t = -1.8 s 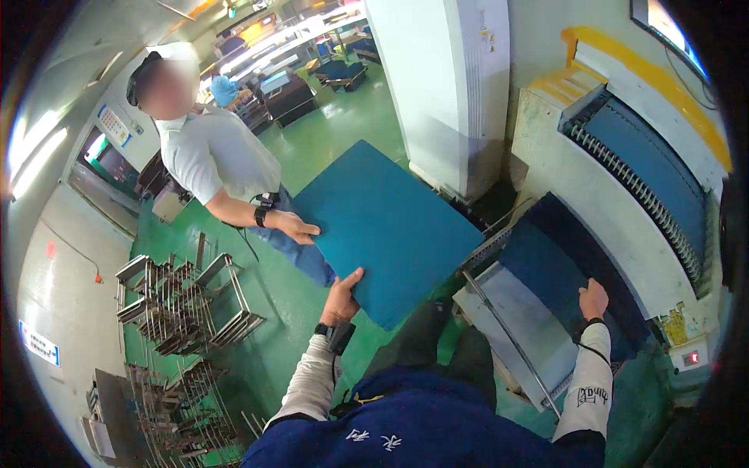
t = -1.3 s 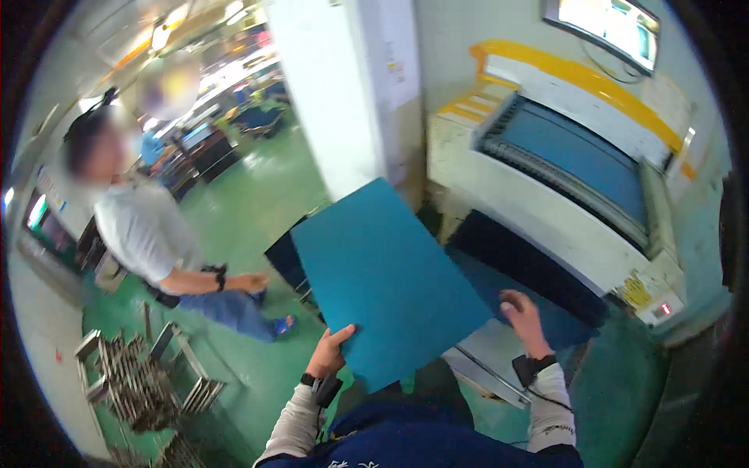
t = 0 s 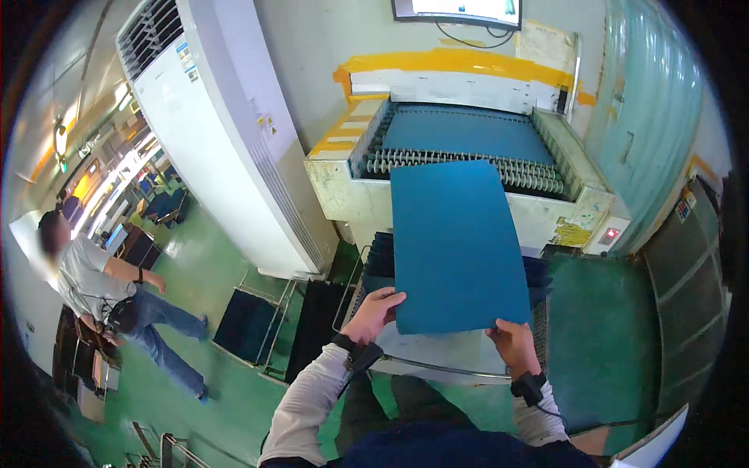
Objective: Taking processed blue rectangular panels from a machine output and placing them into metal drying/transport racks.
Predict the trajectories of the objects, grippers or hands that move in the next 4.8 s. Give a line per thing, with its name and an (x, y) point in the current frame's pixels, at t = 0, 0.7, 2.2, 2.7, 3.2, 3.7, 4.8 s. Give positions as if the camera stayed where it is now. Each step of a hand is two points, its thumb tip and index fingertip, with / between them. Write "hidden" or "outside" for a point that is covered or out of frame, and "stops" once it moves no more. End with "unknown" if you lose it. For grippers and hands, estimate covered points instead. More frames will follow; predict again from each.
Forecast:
small blue rectangular panel: (456, 243) (427, 227) (423, 188) (424, 184) (423, 182) (423, 179) (424, 171)
small blue rectangular panel: (459, 243) (524, 220) (527, 203) (527, 198) (525, 195) (522, 192) (519, 182)
left hand: (399, 294)/(405, 293) (359, 269)/(365, 258) (362, 227)/(366, 222) (364, 221)/(366, 218) (363, 217)/(365, 215) (364, 217)/(367, 217) (371, 210)/(375, 209)
right hand: (498, 323)/(498, 312) (552, 284)/(552, 288) (552, 252)/(553, 257) (552, 246)/(552, 252) (550, 241)/(551, 248) (549, 236)/(548, 241) (546, 224)/(546, 227)

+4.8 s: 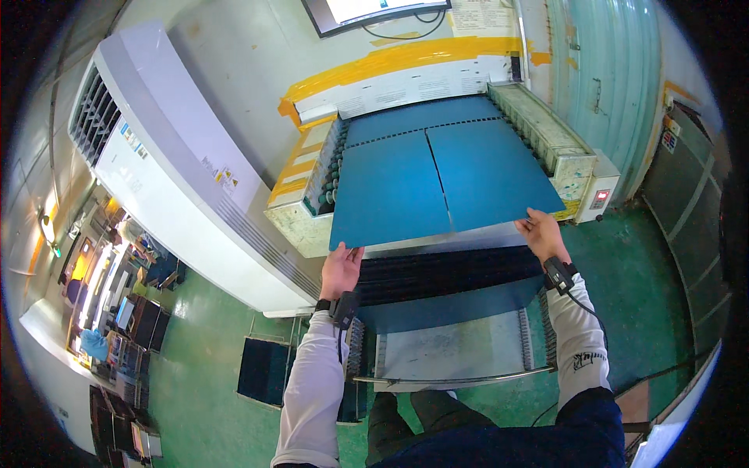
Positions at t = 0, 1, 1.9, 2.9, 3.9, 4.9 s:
small blue rectangular panel: (387, 186) (375, 167) stops
small blue rectangular panel: (488, 172) (488, 164) (481, 155) (439, 167) stops
left hand: (341, 243)/(345, 240) (346, 270)/(352, 263) (353, 370)/(356, 363) (394, 385)/(389, 369) (404, 385)/(393, 364) (411, 387)/(397, 360)
right hand: (529, 208)/(530, 210) (530, 203)/(528, 205) (525, 193)/(523, 192) (463, 312)/(456, 298) (462, 295)/(463, 283) (466, 292)/(469, 280)

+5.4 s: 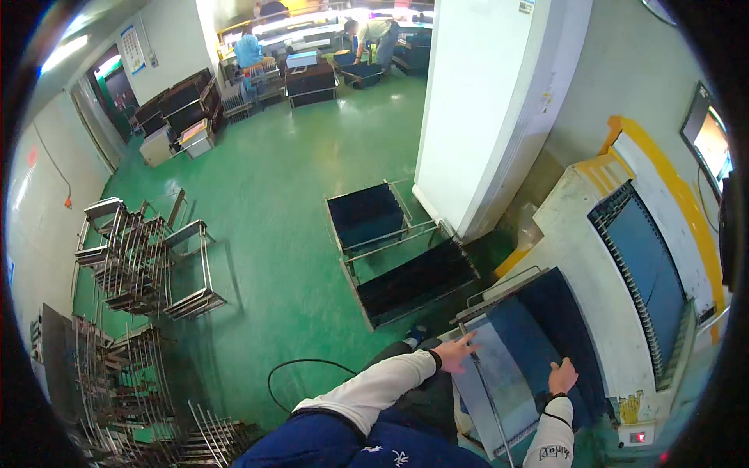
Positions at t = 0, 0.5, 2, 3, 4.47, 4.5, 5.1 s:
left hand: (459, 371)/(481, 345) (454, 372)/(478, 343) (456, 372)/(478, 346) (455, 372)/(476, 347) (562, 439)/(579, 435) (561, 454)/(582, 444) (501, 458)/(555, 466)
right hand: (554, 367)/(563, 363) (553, 364)/(564, 359) (553, 364)/(564, 361) (554, 363)/(564, 360) (558, 357)/(568, 356) (558, 356)/(567, 357) (560, 355)/(572, 350)

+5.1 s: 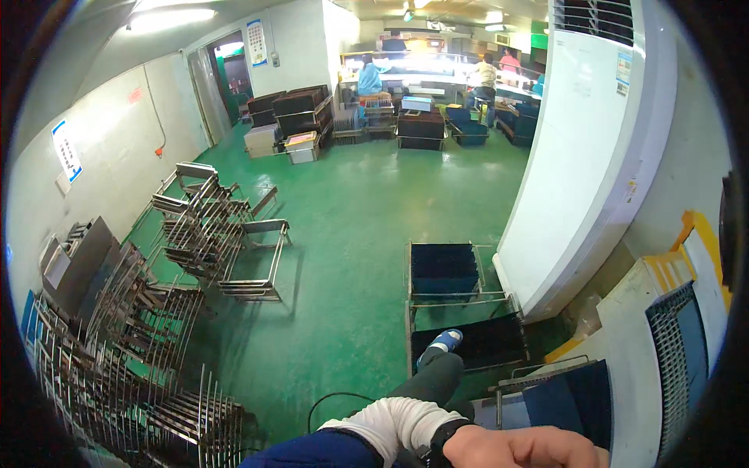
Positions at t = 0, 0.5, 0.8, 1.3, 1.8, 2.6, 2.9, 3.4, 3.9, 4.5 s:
large blue rectangular panel: (556, 407) (556, 407) (556, 407) (556, 407) (555, 413) (654, 399) hidden hidden (694, 370) (694, 370)
right hand: (576, 448)/(590, 446) (577, 446)/(590, 446) (574, 451)/(584, 454) (577, 446)/(587, 448) (574, 448)/(584, 451) (628, 460)/(639, 455) unknown

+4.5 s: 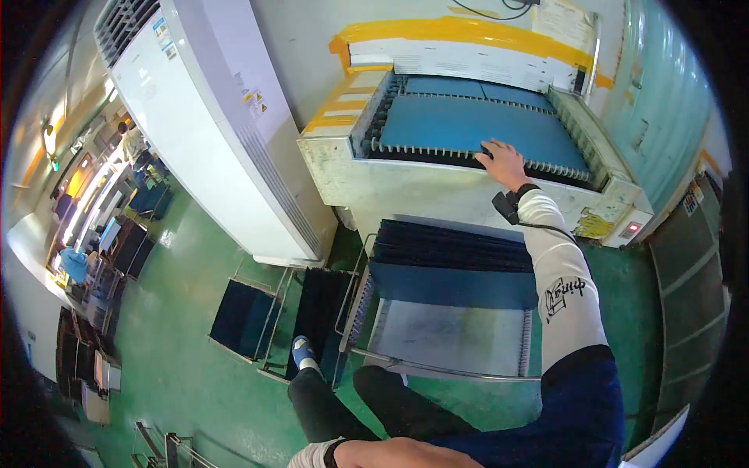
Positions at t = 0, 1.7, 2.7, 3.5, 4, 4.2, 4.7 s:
right hand: (478, 157)/(486, 144) (481, 280)/(486, 271) (479, 277)/(483, 259) (483, 269)/(488, 255) stops

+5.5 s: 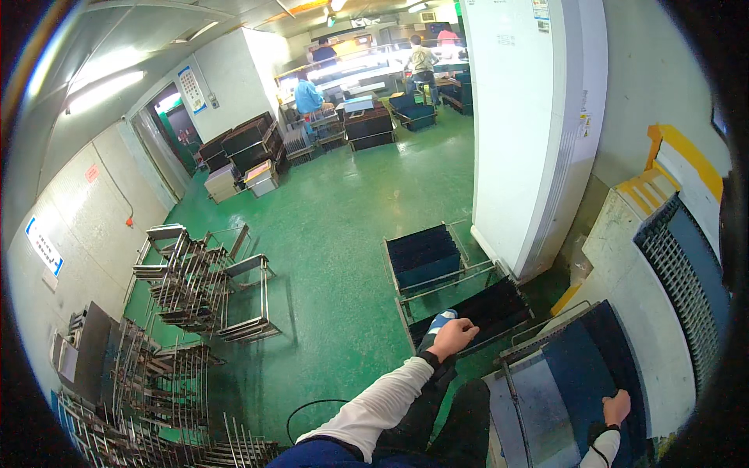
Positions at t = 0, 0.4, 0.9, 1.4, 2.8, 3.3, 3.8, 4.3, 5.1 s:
large blue rectangular panel: (582, 385) (582, 385) (582, 385) (582, 385) (698, 334) (698, 304) (698, 295) stops

